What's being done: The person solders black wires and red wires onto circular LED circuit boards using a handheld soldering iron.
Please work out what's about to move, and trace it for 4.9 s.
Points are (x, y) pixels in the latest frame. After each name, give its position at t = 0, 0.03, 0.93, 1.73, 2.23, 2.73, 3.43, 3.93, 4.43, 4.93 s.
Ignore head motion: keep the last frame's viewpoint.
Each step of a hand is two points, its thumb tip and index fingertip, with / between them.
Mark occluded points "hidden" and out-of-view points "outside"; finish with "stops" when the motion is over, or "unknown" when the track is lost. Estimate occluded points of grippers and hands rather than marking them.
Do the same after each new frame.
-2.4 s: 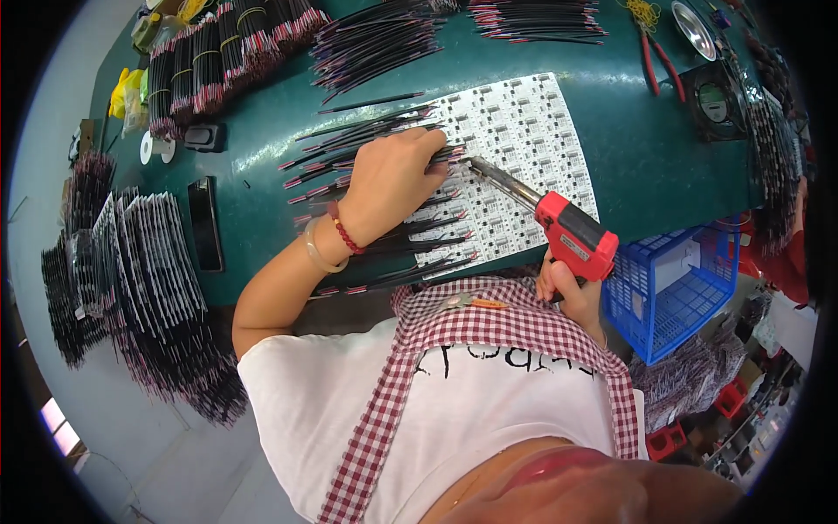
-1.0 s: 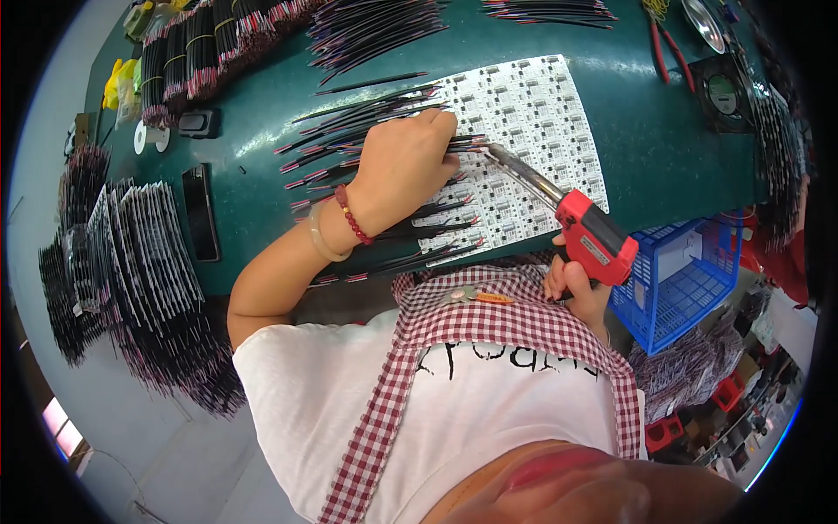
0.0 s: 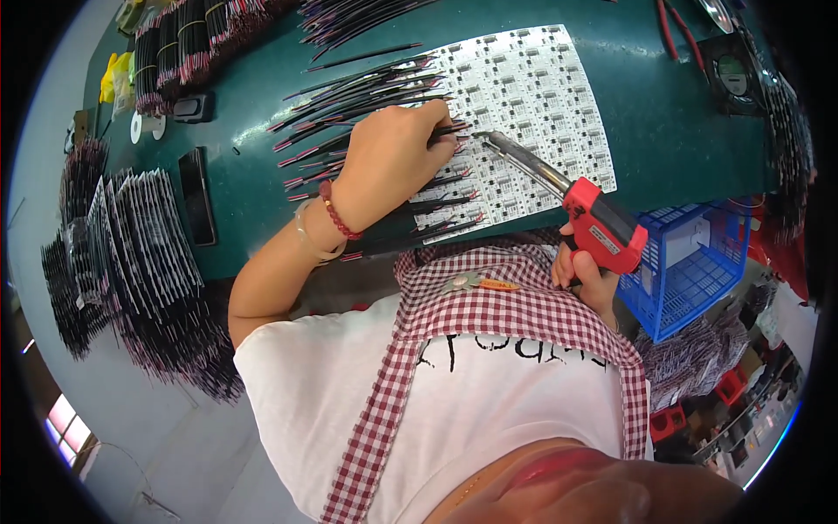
red soldering gun: (588, 210) (586, 209) (588, 215) (605, 223) (606, 231) (589, 231) stops
small bunch of black and red wires: (449, 130) (449, 130) (457, 131) (466, 136) (454, 152) (456, 152) (459, 150) (461, 148) (471, 160) (474, 160)
left hand: (448, 139)/(439, 132) (448, 138)/(438, 132) (446, 136)/(442, 130) (453, 145)/(446, 134) (457, 163)/(448, 153) (451, 161)/(440, 155) (450, 156)/(441, 149) (448, 154)/(440, 147) (456, 163)/(450, 154) (457, 162)/(451, 153)
right hand: (577, 254)/(566, 224) (576, 254)/(565, 225) (576, 258)/(565, 228) (588, 268)/(576, 226) (592, 275)/(581, 235) (577, 276)/(569, 247) (576, 275)/(567, 246) (585, 279)/(573, 242) (578, 279)/(568, 255) (582, 280)/(571, 254)

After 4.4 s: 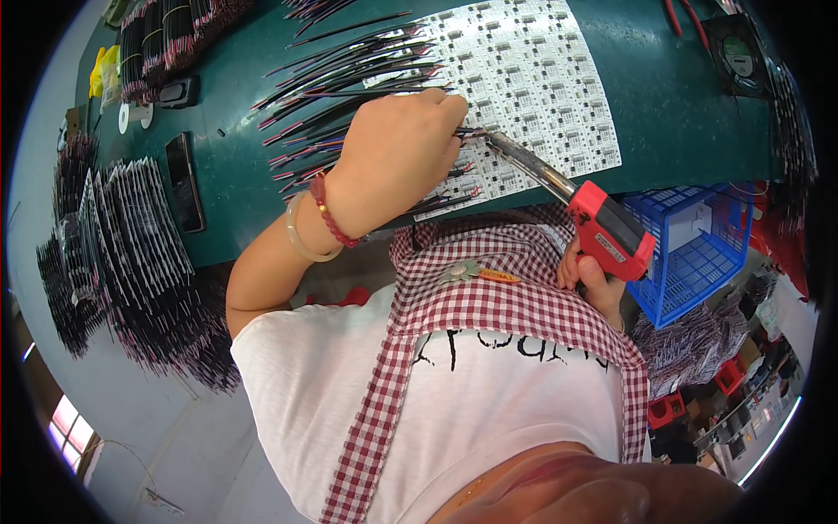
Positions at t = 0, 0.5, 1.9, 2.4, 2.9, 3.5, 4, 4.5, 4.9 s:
red soldering gun: (593, 214) (596, 215) hidden (605, 227) (599, 231) stops
small bunch of black and red wires: (463, 132) (467, 132) (362, 97) (451, 145) (462, 143) stops
left hand: (448, 136)/(442, 126) (448, 135)/(442, 125) (361, 104)/(356, 100) (461, 154)/(448, 149) stops

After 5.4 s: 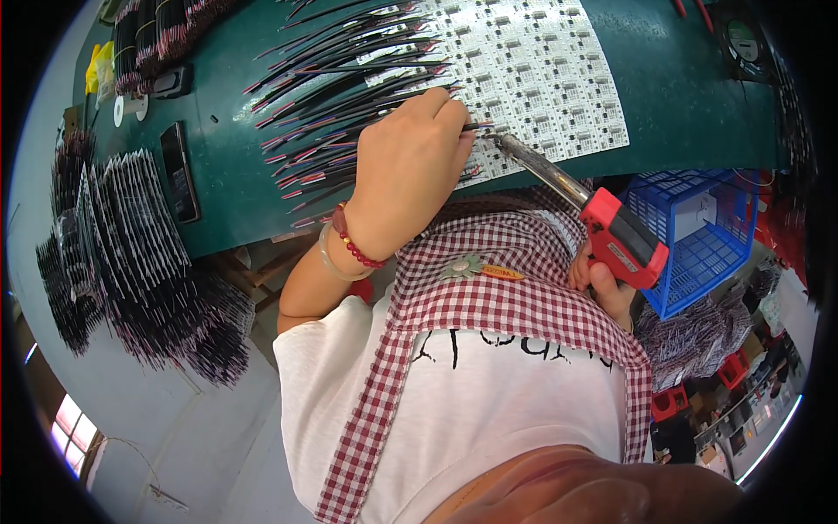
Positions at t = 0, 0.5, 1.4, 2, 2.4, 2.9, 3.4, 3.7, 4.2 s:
red soldering gun: (606, 220) (620, 226) (611, 236) (606, 240) (611, 242) (606, 244) (634, 239) (684, 213) (747, 226)
small bunch of black and red wires: (471, 127) (479, 132) (482, 157) (484, 156) (486, 159) (491, 162) hidden hidden hidden
left hand: (466, 134)/(458, 128) (468, 138)/(461, 131) (473, 163)/(461, 156) (473, 163)/(463, 157) (470, 158)/(464, 156) (475, 158)/(470, 154) (457, 168)/(462, 158) outside outside
right hand: (591, 268)/(580, 237) (601, 274)/(590, 230) (599, 283)/(586, 245) (590, 284)/(580, 260) (596, 289)/(587, 250) (590, 290)/(582, 257) (620, 286)/(603, 238) (671, 256)/(651, 210) (729, 266)/(718, 214)

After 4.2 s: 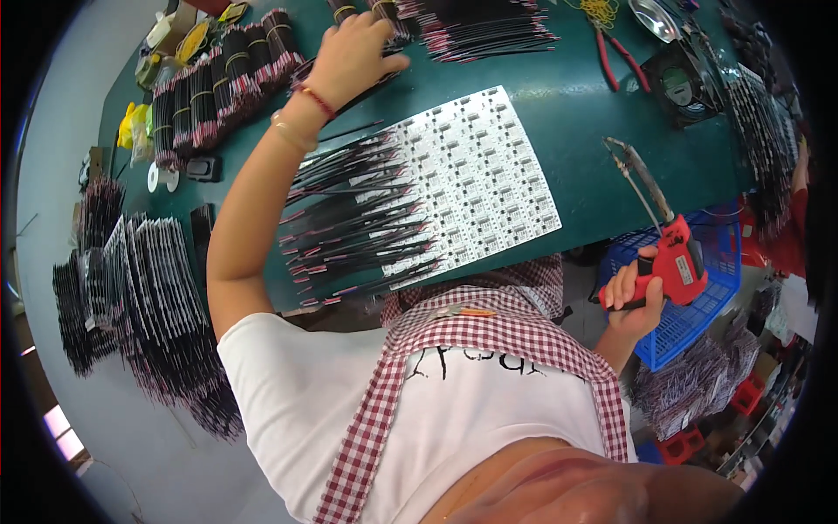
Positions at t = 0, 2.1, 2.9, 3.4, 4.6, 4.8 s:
red soldering gun: (673, 244) (739, 240) (753, 242) (764, 210) (594, 105) (594, 107)
thick bunch of black and red wires: hidden outside outside outside (370, 56) (382, 57)
left hand: (398, 56)/(388, 30) (510, 17)/outside outside outside (390, 87)/(372, 97) (401, 88)/(382, 98)
right hand: (664, 280)/(645, 246) (726, 275)/(710, 237) (740, 276)/(723, 236) (754, 255)/(728, 208) (606, 171)/(577, 155) (607, 170)/(580, 161)

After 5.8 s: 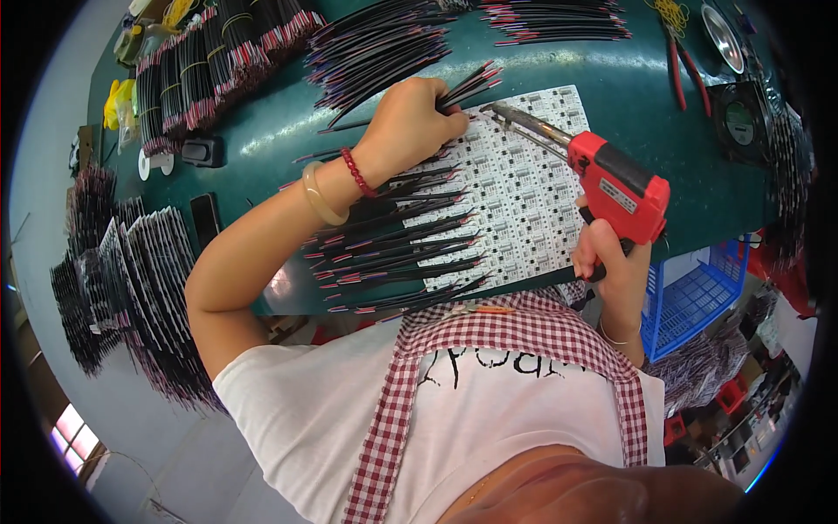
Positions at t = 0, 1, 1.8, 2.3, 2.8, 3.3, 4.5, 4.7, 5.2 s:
red soldering gun: (598, 169) (598, 174) (594, 173) (595, 179) (603, 185) (591, 189) (623, 193) (617, 195) (586, 188)
thick bunch of black and red wires: (454, 94) (462, 95) (465, 95) (467, 96) (465, 96) (467, 99) (441, 131) (445, 130) (452, 134)
left hand: (463, 119)/(444, 121) (470, 122)/(451, 120) (471, 123)/(453, 121) (470, 122)/(453, 120) (468, 124)/(452, 122) (471, 125)/(456, 122) (450, 152)/(434, 134) (452, 147)/(438, 133) (460, 149)/(441, 139)
right hand: (591, 221)/(582, 208) (592, 225)/(585, 206) (591, 221)/(584, 214) (588, 229)/(581, 214) (595, 231)/(583, 208) (584, 232)/(575, 221) (628, 239)/(600, 211) (617, 239)/(595, 212) (582, 236)/(571, 219)

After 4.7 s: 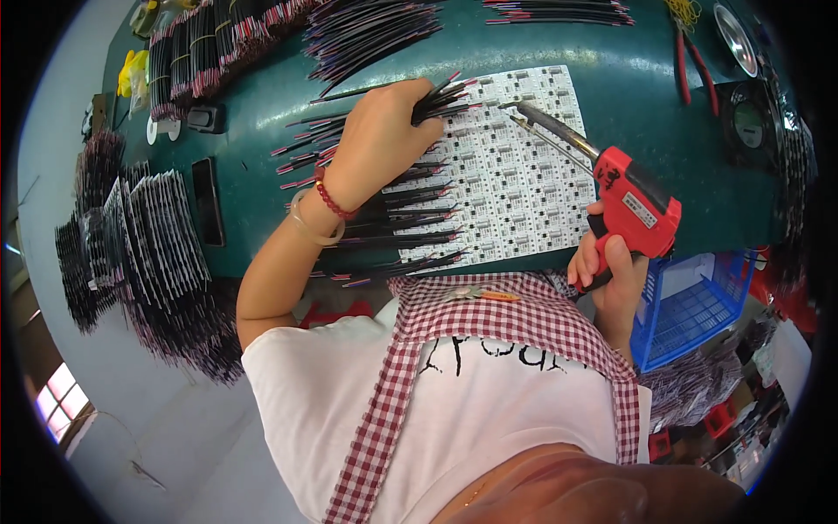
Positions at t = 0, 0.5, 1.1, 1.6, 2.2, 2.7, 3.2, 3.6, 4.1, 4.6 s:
red soldering gun: (619, 183) (585, 174) (594, 180) (584, 184) (590, 193) (580, 194) (601, 200) (575, 191) (594, 191) (611, 195)
thick bunch of black and red wires: (432, 102) (440, 108) (441, 110) (444, 107) (445, 109) (446, 111) (447, 112) (447, 111) (448, 112) (415, 160)
left hand: (438, 120)/(424, 106) (448, 124)/(429, 113) (447, 124)/(431, 114) (447, 124)/(441, 106) (449, 124)/(443, 107) (452, 125)/(446, 107) (452, 124)/(448, 107) (451, 124)/(442, 104) (454, 126)/(442, 107) (426, 159)/(421, 142)
right hand: (617, 233)/(594, 202) (577, 227)/(567, 208) (580, 228)/(570, 207) (572, 232)/(564, 213) (576, 237)/(568, 212) (566, 238)/(561, 225) (585, 240)/(574, 214) (563, 234)/(556, 217) (582, 233)/(572, 208) (606, 235)/(588, 212)

